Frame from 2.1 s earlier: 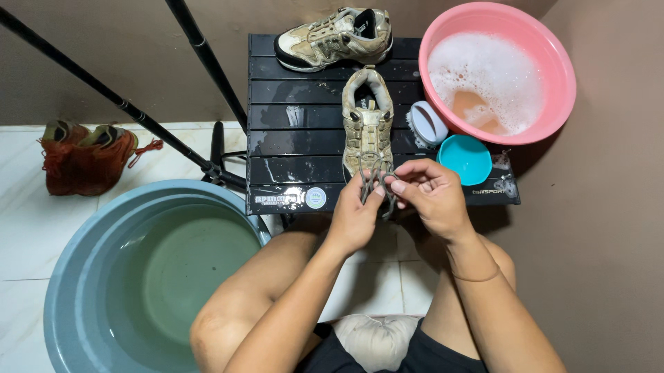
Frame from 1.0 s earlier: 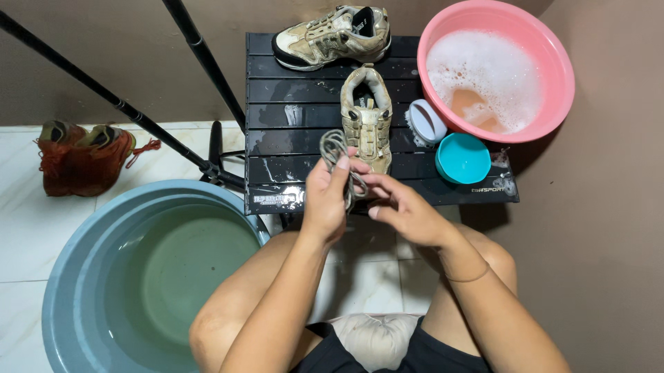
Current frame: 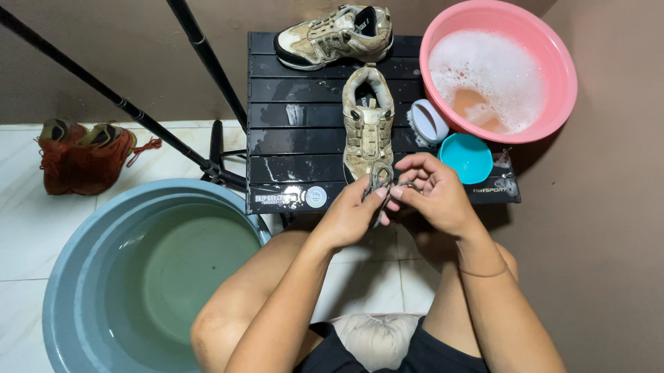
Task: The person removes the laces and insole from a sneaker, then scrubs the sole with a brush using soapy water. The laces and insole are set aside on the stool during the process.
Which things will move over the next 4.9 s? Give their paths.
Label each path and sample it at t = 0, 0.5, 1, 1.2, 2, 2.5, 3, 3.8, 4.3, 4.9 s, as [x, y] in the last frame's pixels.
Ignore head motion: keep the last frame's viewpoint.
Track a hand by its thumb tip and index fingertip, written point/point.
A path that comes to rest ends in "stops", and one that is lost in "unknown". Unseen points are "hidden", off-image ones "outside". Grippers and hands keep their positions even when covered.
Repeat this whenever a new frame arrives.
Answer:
beige sneaker: [367, 125] [367, 125] [367, 125] [367, 125] [367, 125] [367, 125] [367, 125] [363, 119] [365, 156] [366, 166]
gray-green shoelace: [381, 186] [381, 183] [383, 188] [380, 184] [377, 200] [366, 182] [336, 119] [335, 86] stops
left hand: [382, 189]/[392, 193] [394, 196]/[395, 201] [389, 197]/[396, 204] [384, 193]/[388, 202] [377, 211]/[383, 201] [351, 180]/[358, 167] [324, 147]/[309, 124] [336, 155]/[330, 134] [357, 184]/[338, 153] [353, 174]/[327, 140]
right hand: [397, 192]/[398, 165] [413, 171]/[419, 156] [397, 185]/[403, 162] [393, 176]/[399, 158] [384, 201]/[380, 191] [388, 187]/[386, 176] [353, 104]/[350, 93] [364, 71]/[361, 57] [370, 139]/[381, 95] [372, 171]/[385, 129]

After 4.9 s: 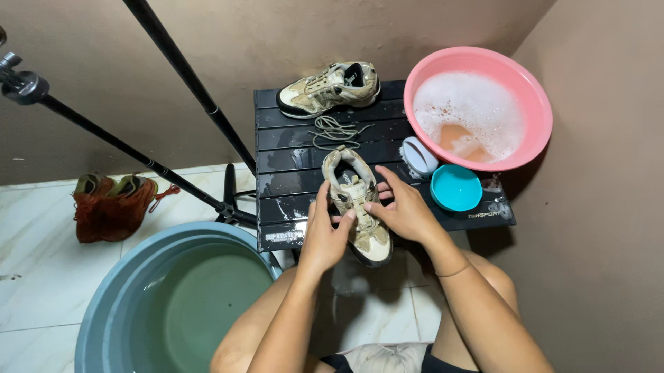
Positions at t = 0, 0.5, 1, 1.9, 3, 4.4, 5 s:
left hand: [351, 213]/[326, 182] [338, 205]/[344, 185] [346, 203]/[344, 180] [351, 196]/[349, 180] [367, 208]/[356, 184] [362, 209]/[356, 177] [369, 211]/[354, 179]
right hand: [369, 208]/[378, 168] [378, 197]/[364, 179] [370, 209]/[369, 199] [379, 226]/[372, 213] [371, 192]/[381, 196] [361, 185]/[375, 178] [365, 190]/[374, 176]

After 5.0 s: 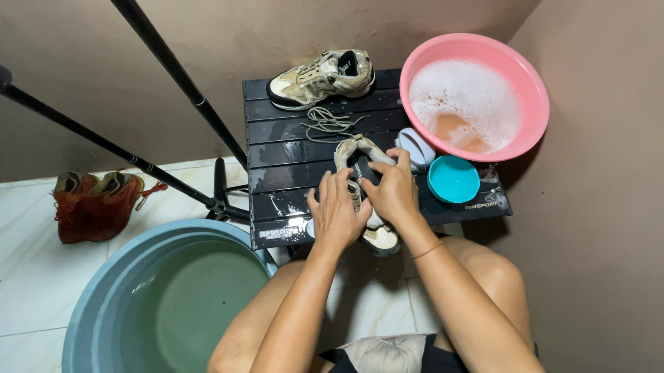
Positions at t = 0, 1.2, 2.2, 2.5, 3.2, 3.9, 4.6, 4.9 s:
beige sneaker: [366, 197] [368, 199] [364, 200] [363, 200] [370, 206] [347, 216] [343, 214] [352, 195]
black insole: [362, 169] [362, 169] [356, 159] [354, 158] [366, 171] [412, 120] [335, 127] [335, 127]
left hand: [367, 204]/[351, 171] [378, 203]/[344, 182] [349, 149]/[345, 143] [343, 143]/[344, 142] [374, 177]/[347, 141] [336, 218]/[336, 175] [333, 211]/[325, 183] [355, 210]/[361, 193]
right hand: [363, 183]/[371, 168] [359, 170]/[372, 177] [352, 164]/[362, 171] [356, 165]/[367, 176] [371, 170]/[370, 169] [455, 107]/[453, 105] [364, 170]/[374, 147] [368, 181]/[368, 160]

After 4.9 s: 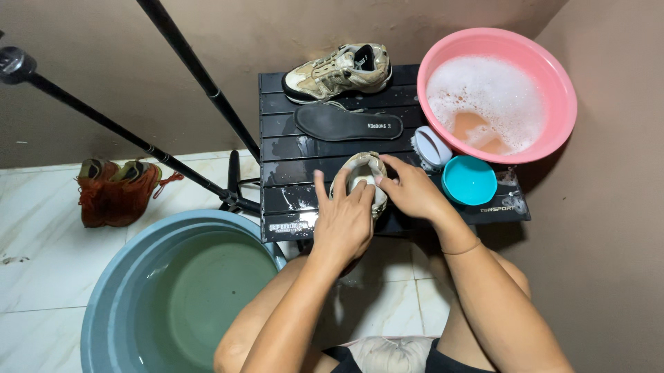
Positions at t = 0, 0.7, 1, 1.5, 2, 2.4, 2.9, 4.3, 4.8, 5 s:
beige sneaker: [362, 193] [365, 198] [354, 212] [368, 211] [369, 202] [364, 203] [366, 204] [362, 172] [358, 184] [358, 184]
left hand: [364, 207]/[371, 191] [394, 223]/[372, 187] [347, 218]/[321, 178] [364, 211]/[342, 193] [362, 215]/[345, 184] [353, 202]/[338, 180] [350, 201]/[342, 176] [367, 210]/[373, 191] [400, 256]/[447, 206] unknown
right hand: [379, 179]/[380, 158] [380, 179]/[377, 158] [380, 176]/[381, 150] [383, 183]/[383, 165] [390, 179]/[386, 156] [379, 234]/[372, 214] [368, 186]/[376, 179] [390, 183]/[393, 175] [397, 173]/[395, 160] [396, 173]/[394, 158]

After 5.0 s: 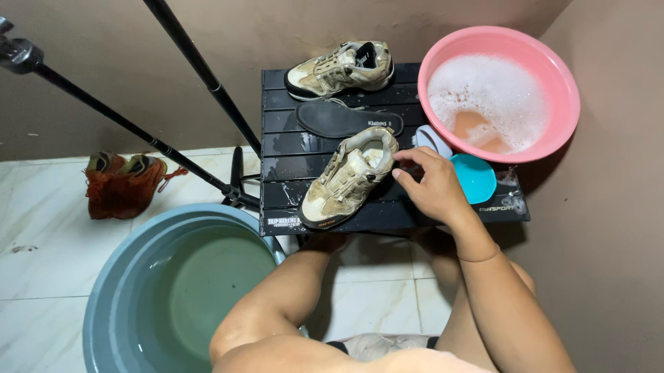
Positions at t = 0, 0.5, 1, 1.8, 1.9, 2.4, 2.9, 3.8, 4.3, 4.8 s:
beige sneaker: [349, 179] [349, 179] [357, 177] [363, 179] [362, 179] [370, 183] [373, 187] [375, 184] stops
pale blue scrub brush: [432, 142] [432, 142] [432, 142] [432, 142] [432, 142] [432, 142] [428, 146] [416, 126] [477, 136] [474, 128]
right hand: [395, 172]/[393, 157] [397, 180]/[392, 165] [394, 190]/[401, 146] [403, 185]/[409, 139] [402, 186]/[412, 139] [394, 182]/[405, 135] [415, 173]/[428, 148] [428, 141]/[430, 118] [483, 139]/[481, 123] [480, 135]/[481, 116]

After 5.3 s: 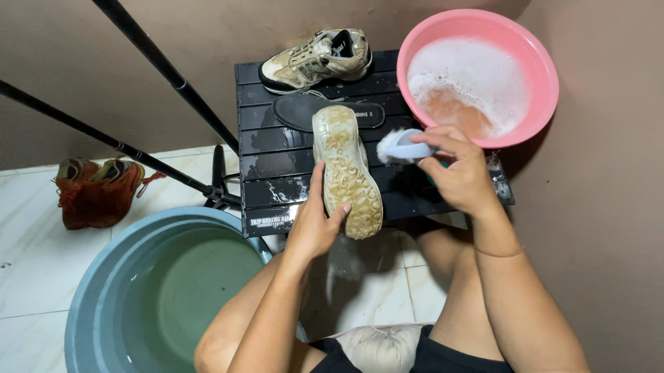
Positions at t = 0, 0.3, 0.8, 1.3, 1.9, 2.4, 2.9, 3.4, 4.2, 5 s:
pale blue scrub brush: [406, 147] [381, 182] [374, 217] [379, 222] [386, 213] [384, 223] [384, 227] [380, 235] stops
left hand: [349, 205]/[321, 161] [354, 210]/[330, 162] [362, 234]/[348, 163] [367, 238]/[353, 162] [366, 237]/[353, 162] [364, 239]/[354, 162] [364, 239]/[354, 162] [362, 240]/[354, 162] [360, 238]/[355, 162] [355, 237]/[356, 161]
right hand: [419, 160]/[413, 136] [396, 185]/[373, 172] [361, 233]/[366, 214] [368, 240]/[367, 220] [374, 229]/[375, 211] [373, 235]/[375, 219] [373, 241]/[375, 227] [371, 247]/[373, 235] [372, 246]/[375, 237] [365, 246]/[368, 227]

